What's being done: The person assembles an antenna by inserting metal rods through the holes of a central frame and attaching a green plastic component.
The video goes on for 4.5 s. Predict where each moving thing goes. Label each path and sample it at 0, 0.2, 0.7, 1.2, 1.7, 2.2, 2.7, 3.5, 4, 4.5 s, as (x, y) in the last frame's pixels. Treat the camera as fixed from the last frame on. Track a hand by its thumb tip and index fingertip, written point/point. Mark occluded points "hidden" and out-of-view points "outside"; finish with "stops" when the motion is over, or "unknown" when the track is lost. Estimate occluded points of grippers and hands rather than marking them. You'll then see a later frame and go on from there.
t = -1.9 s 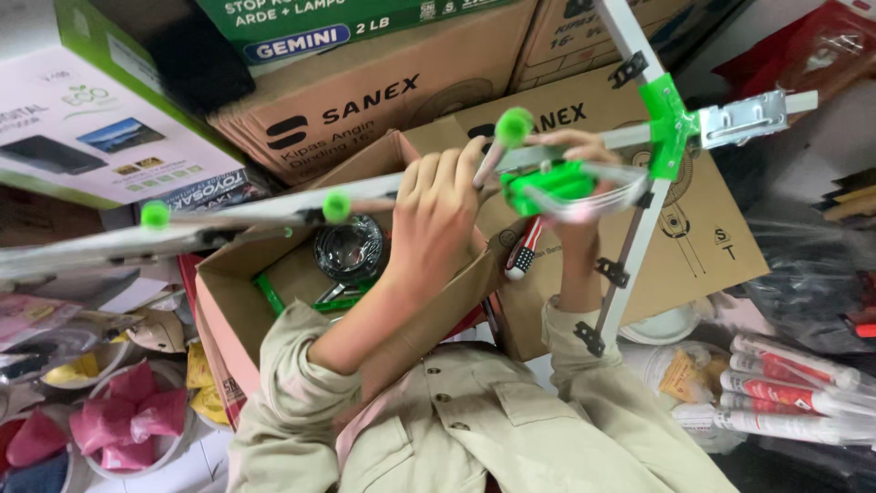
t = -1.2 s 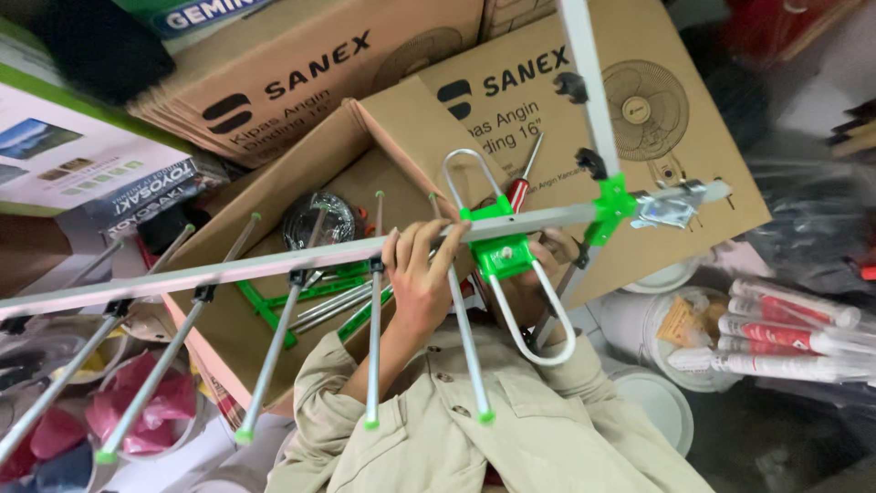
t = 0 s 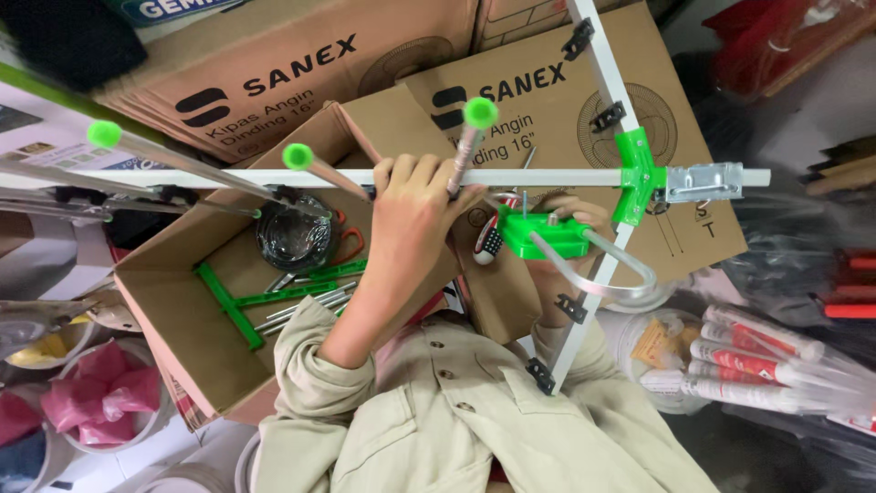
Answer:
aluminium antenna frame with cross rods: (281, 178) (283, 176) (276, 193) (286, 197) (295, 208) (311, 216) (309, 209) (286, 209) (290, 238) (295, 242)
green plastic box with metal loop: (543, 233) (545, 224) (545, 230) (547, 236) (534, 247) (554, 259) (561, 238) (606, 197) (525, 189) (519, 188)
left hand: (478, 190)/(454, 171) (481, 190)/(464, 164) (470, 209)/(471, 175) (486, 213)/(480, 183) (482, 231)/(486, 200) (496, 241)/(497, 212) (492, 228)/(496, 196) (522, 177)/(489, 167) (465, 186)/(430, 164) (458, 181)/(429, 174)
right hand: (554, 228)/(578, 212) (549, 228)/(579, 209) (545, 249)/(583, 208) (530, 229)/(584, 223) (491, 254)/(567, 234) (515, 277)/(587, 248) (530, 260)/(598, 211) (664, 184)/(645, 137) (548, 156)/(548, 133) (536, 156)/(518, 142)

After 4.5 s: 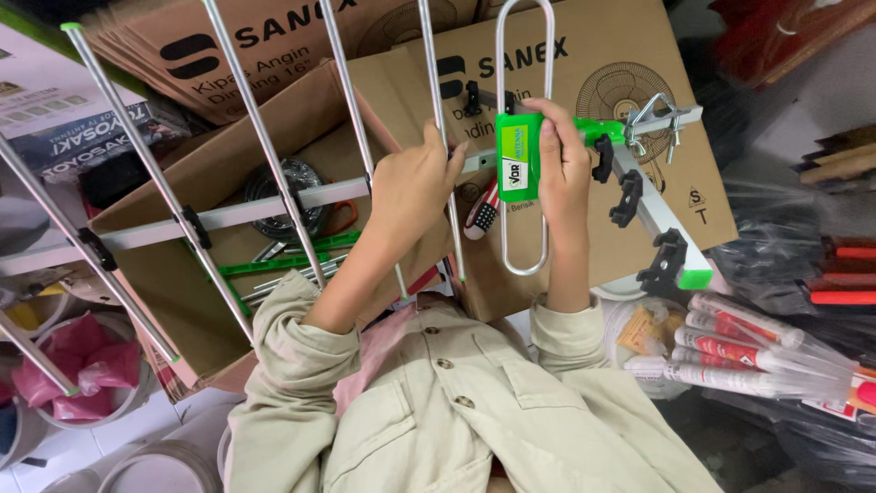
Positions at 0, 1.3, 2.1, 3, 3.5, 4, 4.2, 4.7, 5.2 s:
aluminium antenna frame with cross rods: (290, 203) (281, 211) (280, 212) (268, 223) (273, 219) (273, 222) (273, 218) (266, 216) (261, 221)
green plastic box with metal loop: (527, 156) (517, 179) (523, 172) (530, 171) (536, 160) (529, 158) (531, 162) (523, 158) (519, 150)
left hand: (464, 147)/(434, 139) (453, 176)/(419, 156) (459, 188)/(428, 157) (455, 175)/(423, 171) (454, 174)/(437, 200) (453, 173)/(436, 209) (451, 177)/(435, 210) (452, 177)/(434, 212) (446, 187)/(421, 213)
right hand: (548, 122)/(529, 107) (555, 209)/(571, 169) (562, 176)/(530, 167) (585, 166)/(537, 145) (519, 178)/(528, 162) (513, 194)/(512, 186) (512, 194)/(518, 180) (495, 188)/(513, 157) (505, 184)/(510, 166)

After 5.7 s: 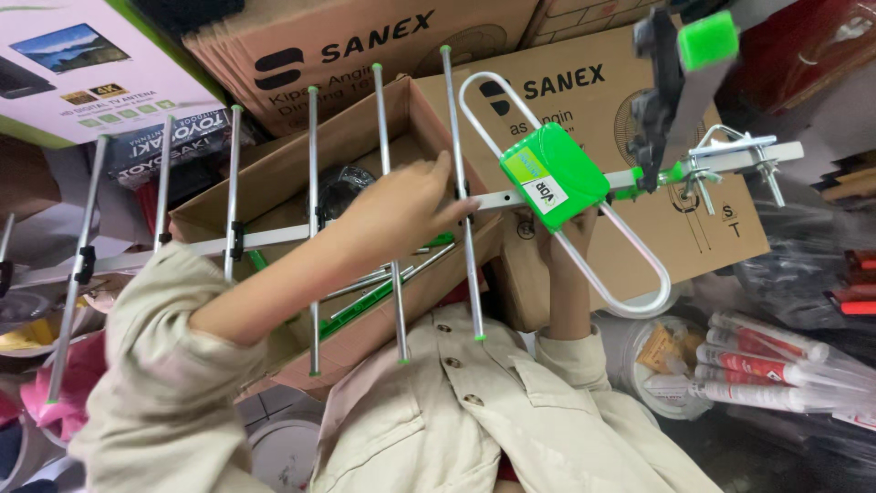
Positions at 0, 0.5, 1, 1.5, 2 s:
green plastic box with metal loop: (554, 174) (548, 164) (544, 157) (540, 160) (555, 169)
left hand: (472, 206)/(446, 163) (358, 404)/(373, 361) (432, 302)/(431, 257) (498, 185)/(496, 141) (511, 188)/(511, 149)
right hand: (551, 198)/(561, 178) (558, 191)/(562, 162) (542, 186)/(560, 166) (552, 189)/(565, 167) (588, 256)/(667, 217)

